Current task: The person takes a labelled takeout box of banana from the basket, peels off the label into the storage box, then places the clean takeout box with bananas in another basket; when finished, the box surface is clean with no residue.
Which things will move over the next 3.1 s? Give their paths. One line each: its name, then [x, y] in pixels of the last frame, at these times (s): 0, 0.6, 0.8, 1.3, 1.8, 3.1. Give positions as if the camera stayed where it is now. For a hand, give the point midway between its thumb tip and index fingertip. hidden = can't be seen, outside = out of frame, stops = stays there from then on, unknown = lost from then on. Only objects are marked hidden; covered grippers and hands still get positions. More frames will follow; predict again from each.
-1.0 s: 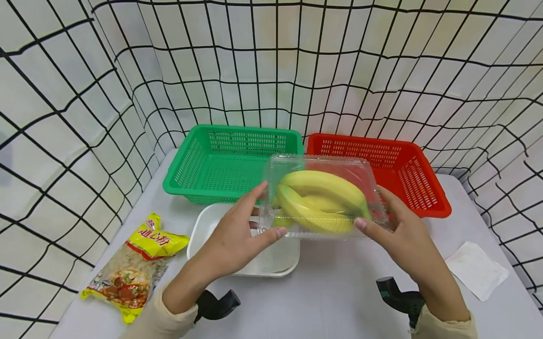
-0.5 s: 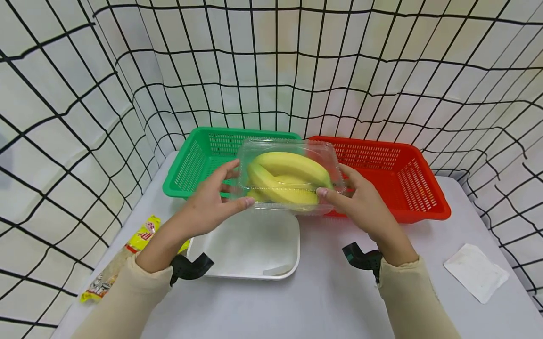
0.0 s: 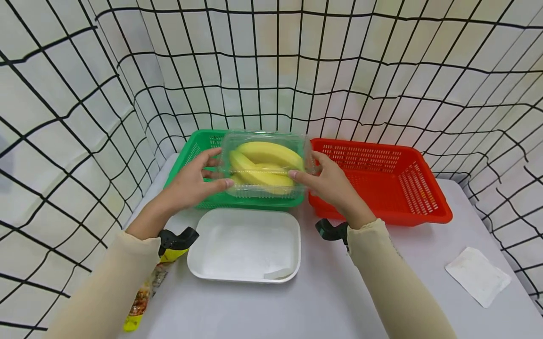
clear plastic takeout box of bananas: [264, 165] [252, 164] [249, 165] [245, 170] stops
left hand: [218, 164] [209, 164] [207, 166] [203, 171] stops
right hand: [286, 162] [271, 162] [267, 164] [260, 172] [259, 177] [260, 179]

